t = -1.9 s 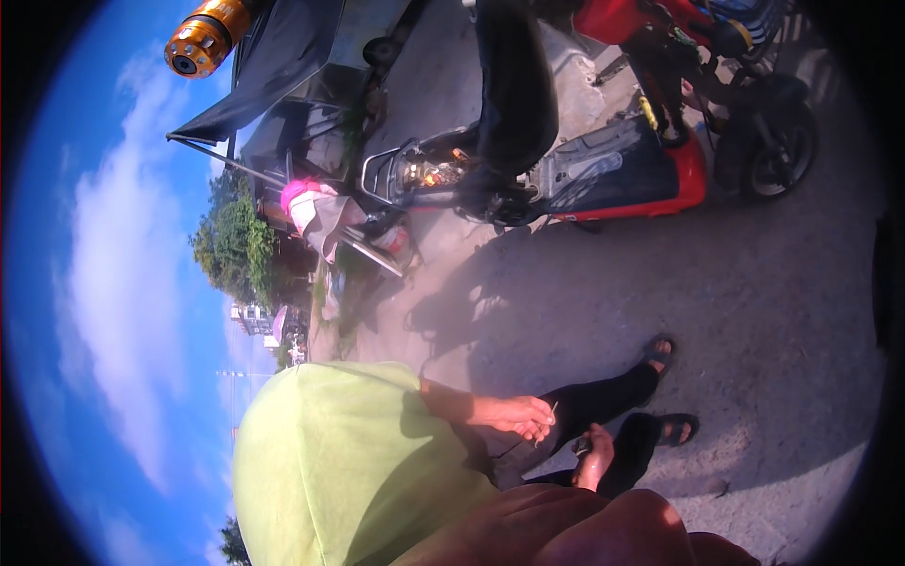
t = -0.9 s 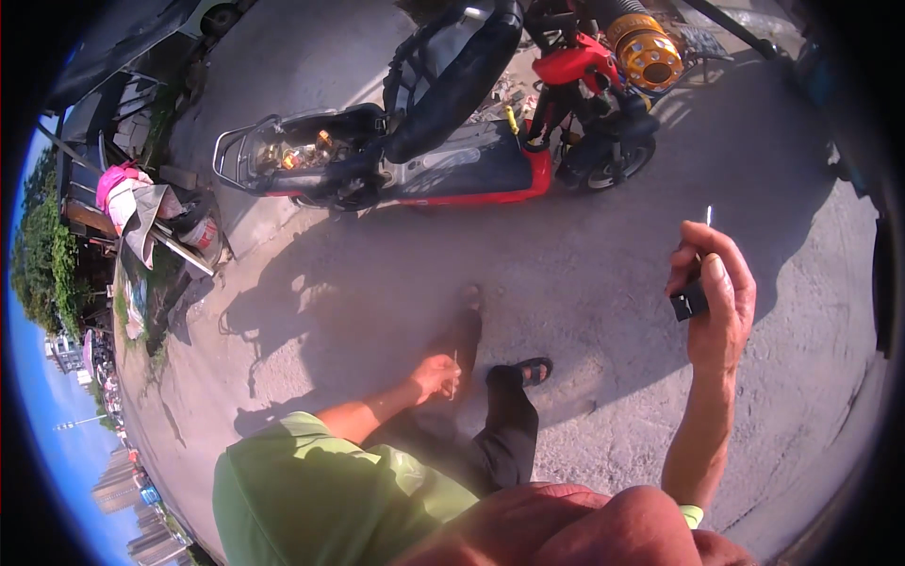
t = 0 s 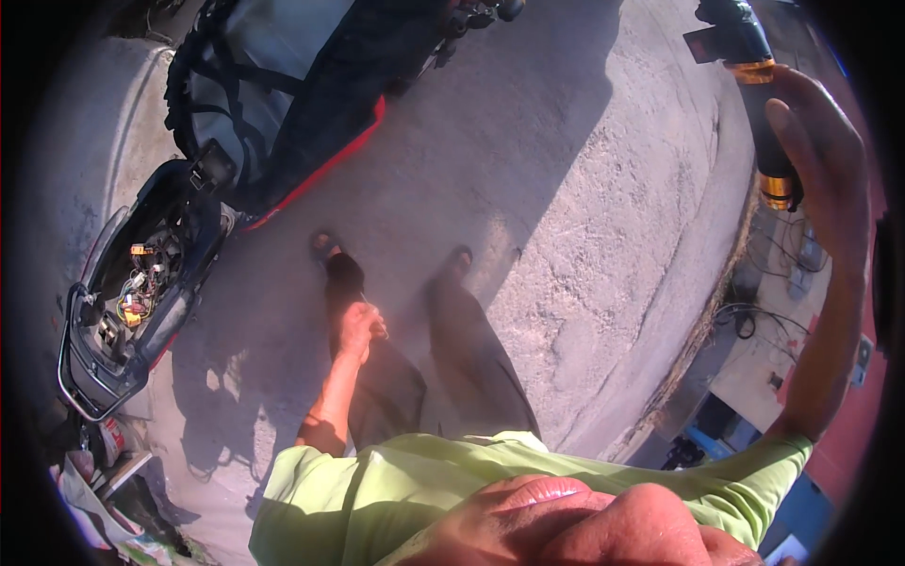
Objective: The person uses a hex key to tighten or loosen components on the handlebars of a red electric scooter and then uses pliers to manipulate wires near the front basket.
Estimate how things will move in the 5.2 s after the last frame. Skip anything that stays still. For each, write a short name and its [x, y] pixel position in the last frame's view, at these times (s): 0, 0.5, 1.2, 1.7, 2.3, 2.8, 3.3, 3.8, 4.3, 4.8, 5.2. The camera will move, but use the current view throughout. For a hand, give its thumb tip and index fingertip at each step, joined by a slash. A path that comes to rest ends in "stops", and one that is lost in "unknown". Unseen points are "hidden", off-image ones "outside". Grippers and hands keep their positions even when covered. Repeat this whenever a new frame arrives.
long L-shaped hex key: [366, 307] [356, 295] [533, 139] [648, 97] hidden hidden hidden hidden [663, 23] [673, 39] [676, 25]
small black plastic switch part: hidden hidden hidden [791, 174] [778, 159] [792, 178] [790, 175] [781, 156] stops
left hand: [375, 308]/[375, 312] [365, 301]/[364, 301] [539, 157]/[546, 151] [653, 86]/[658, 72] outside outside outside outside [642, 4]/[657, 17] [659, 31]/[644, 28] [659, 20]/[649, 0]
right hand: [769, 111]/[763, 78] [738, 78]/[742, 59] [750, 92]/[762, 77] [743, 80]/[747, 61] [736, 76]/[737, 55] [750, 90]/[744, 60] [747, 88]/[745, 57] [735, 74]/[742, 56] [737, 78]/[744, 53] stops

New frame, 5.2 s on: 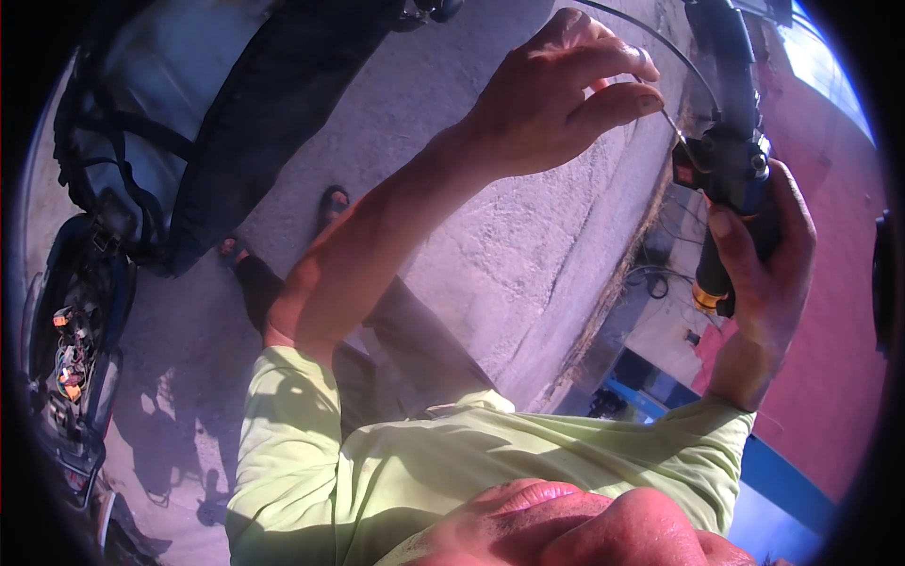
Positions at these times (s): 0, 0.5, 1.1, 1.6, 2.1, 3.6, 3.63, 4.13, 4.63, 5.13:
long L-shaped hex key: [666, 115] [665, 135] [648, 56] [656, 156] [632, 185] [658, 190] [670, 190] [691, 188] [583, 161] [774, 386]
small black plastic switch part: [725, 306] hidden hidden hidden hidden hidden hidden hidden [750, 277] [743, 366]
left hand: [651, 109]/[642, 69] [649, 129]/[640, 102] [642, 122]/[667, 118] [612, 207]/[634, 203] [606, 201]/[638, 181] [652, 193]/[644, 173] [655, 196]/[649, 178] [678, 188]/[658, 197] [565, 178]/[563, 165] [744, 405]/[771, 385]
right hand: [713, 211]/[729, 164] [718, 214]/[731, 170] [713, 203]/[725, 172] [713, 202]/[725, 172] [712, 203]/[724, 173] [713, 202]/[726, 169] [715, 206]/[727, 172] [717, 207]/[730, 170] [768, 217]/[766, 169] [709, 351]/[751, 329]

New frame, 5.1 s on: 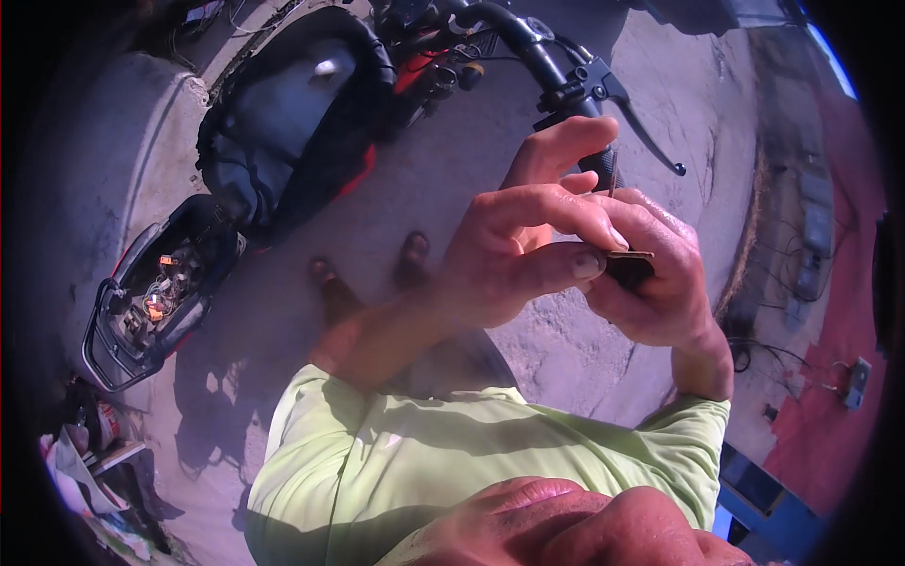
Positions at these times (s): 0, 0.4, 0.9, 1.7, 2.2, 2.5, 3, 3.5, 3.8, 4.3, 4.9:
long L-shaped hex key: [625, 255] [552, 244] [636, 230] [650, 219] [692, 194] [694, 201] [679, 200] [673, 201] [674, 200] [678, 211] [615, 289]
small L-shaped hex key: [612, 177] [583, 208] [555, 236] [558, 220] hidden hidden hidden hidden hidden [514, 147] hidden
small black plastic switch part: [629, 272] [587, 329] [600, 301] [593, 273] hidden hidden hidden hidden hidden hidden [581, 299]
left hand: [590, 276]/[610, 248] [545, 271]/[569, 235] [538, 237]/[548, 225] [544, 225]/[547, 210] [537, 146]/[527, 138] [539, 149]/[529, 141] [531, 150]/[521, 146] [528, 155]/[515, 151] [534, 155]/[517, 152] [507, 165]/[499, 162] [572, 263]/[589, 241]
right hand: [595, 266]/[582, 211] [567, 300]/[552, 295] [601, 244]/[590, 224] [582, 219]/[580, 201] [617, 164]/[637, 142] [616, 168]/[639, 148] [605, 171]/[630, 151] [602, 173]/[627, 150] [605, 173]/[632, 151] [619, 169]/[626, 142] [631, 329]/[603, 191]

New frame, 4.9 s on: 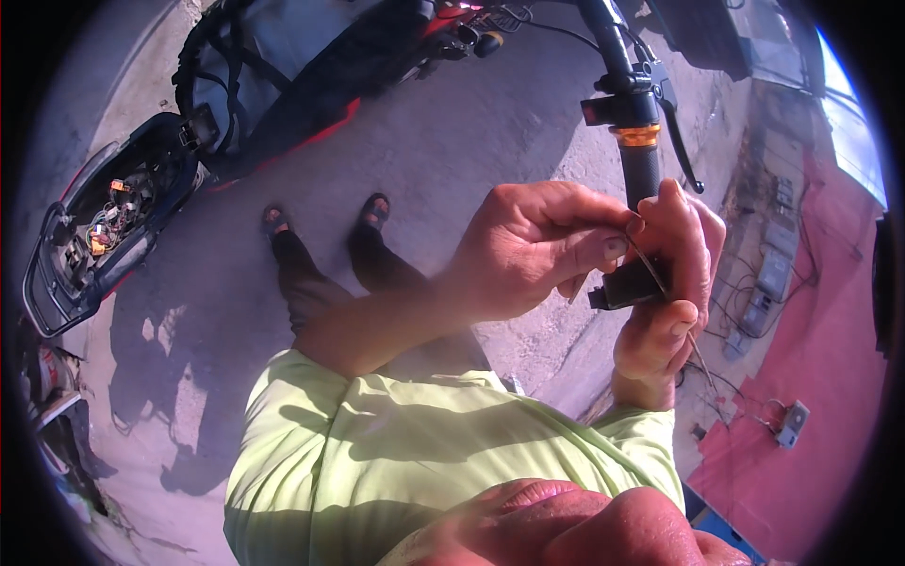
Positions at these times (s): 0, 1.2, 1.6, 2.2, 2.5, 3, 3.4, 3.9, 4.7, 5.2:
long L-shaped hex key: [658, 283] [576, 241] [573, 184] [547, 90] hidden hidden hidden [603, 163] [617, 188] [617, 189]
small L-shaped hex key: hidden [541, 267] [709, 252] [706, 233] [706, 232] [694, 229] [693, 226] [695, 227] [664, 280] [673, 268]
small black plastic switch part: [626, 287] [550, 306] [662, 293] [642, 266] [640, 265] [628, 260] [626, 256] [628, 253] [626, 278] [630, 277]
left hand: [612, 247]/[630, 229] [556, 220]/[563, 206] [582, 137]/[576, 127] [591, 125]/[587, 118] [584, 119]/[577, 115] [579, 126]/[567, 111] [578, 125]/[571, 114] [594, 125]/[589, 120] stops
right hand: [692, 326]/[656, 182] [535, 297]/[533, 282] [685, 284]/[691, 245] [677, 242]/[683, 227] [677, 242]/[681, 224] [659, 242]/[668, 221] [656, 239]/[667, 216] [660, 240]/[669, 216] [632, 268]/[633, 237] [633, 268]/[638, 241]

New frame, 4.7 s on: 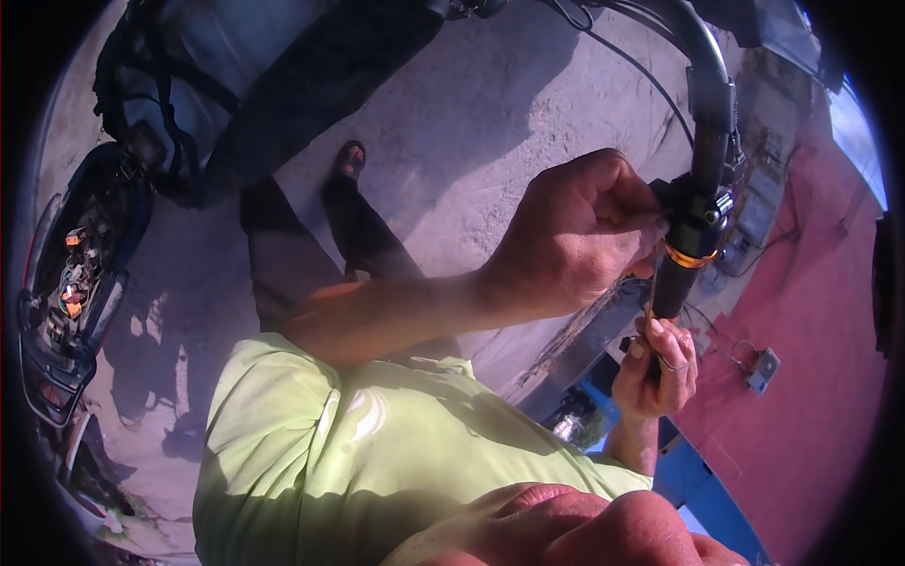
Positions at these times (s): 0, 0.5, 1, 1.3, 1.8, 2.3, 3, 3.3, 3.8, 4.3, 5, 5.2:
small L-shaped hex key: [670, 365] [681, 355] [684, 358] [683, 357] [691, 357] [698, 352] [696, 329] [693, 320] [722, 314] [748, 302] hidden hidden
small black plastic switch part: [639, 354] [642, 352] [649, 351] [638, 347] [639, 344] [645, 344] [680, 351] [681, 345] [675, 338] [701, 322] hidden hidden
left hand: [658, 227]/[648, 215] [657, 230]/[645, 217] [658, 236]/[649, 217] [656, 238]/[645, 220] [656, 248]/[653, 229] [656, 249]/[657, 230] [670, 234]/[660, 222] [668, 220]/[661, 206] [655, 225]/[651, 221] [632, 230]/[626, 217] [641, 229]/[651, 219] [649, 230]/[655, 222]
right hand: [645, 336]/[655, 322] [646, 336]/[658, 325] [650, 336]/[662, 326] [645, 338]/[662, 335] [653, 345]/[666, 337] [656, 344]/[670, 332] [661, 333]/[674, 310] [665, 324]/[674, 307] [681, 318]/[687, 304] [742, 315]/[729, 287] [747, 219]/[748, 182] [736, 218]/[739, 184]

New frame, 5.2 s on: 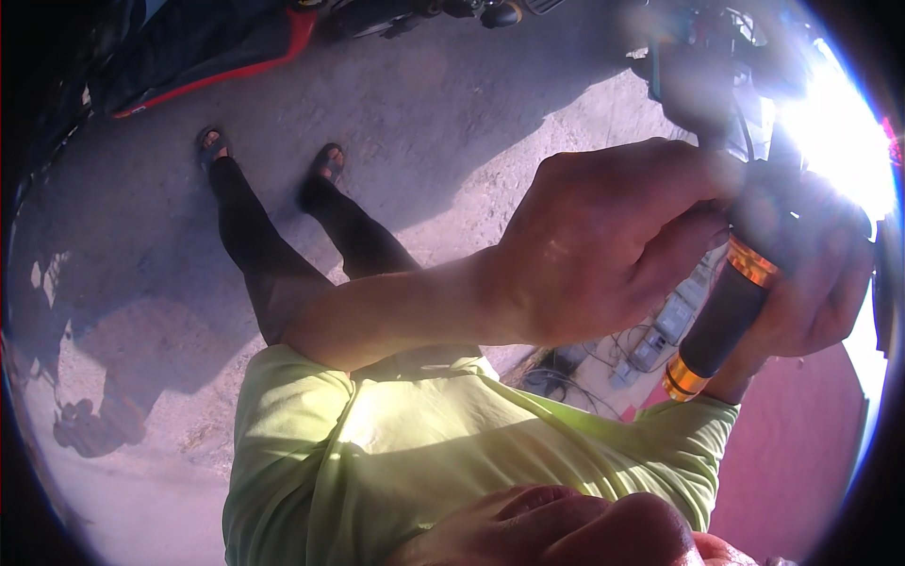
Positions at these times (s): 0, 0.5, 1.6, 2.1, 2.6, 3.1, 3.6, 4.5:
long L-shaped hex key: hidden hidden [716, 342] [714, 309] [804, 165] [702, 72] [677, 74] [654, 132]
small black plastic switch part: hidden hidden hidden [817, 259] [812, 254] [817, 249] [826, 258] [618, 377]
left hand: [707, 229]/[732, 205] [708, 229]/[730, 197] [745, 248]/[727, 202] [689, 257]/[715, 185] [750, 192]/[744, 176] [719, 121]/[684, 149] [704, 112]/[679, 124] [680, 119]/[649, 100]
right hand: [802, 219]/[803, 176] [789, 198]/[792, 166] [808, 198]/[814, 177] [808, 192]/[810, 178] [810, 192]/[804, 180] [804, 182]/[814, 170] [816, 191]/[828, 172] [633, 345]/[645, 282]

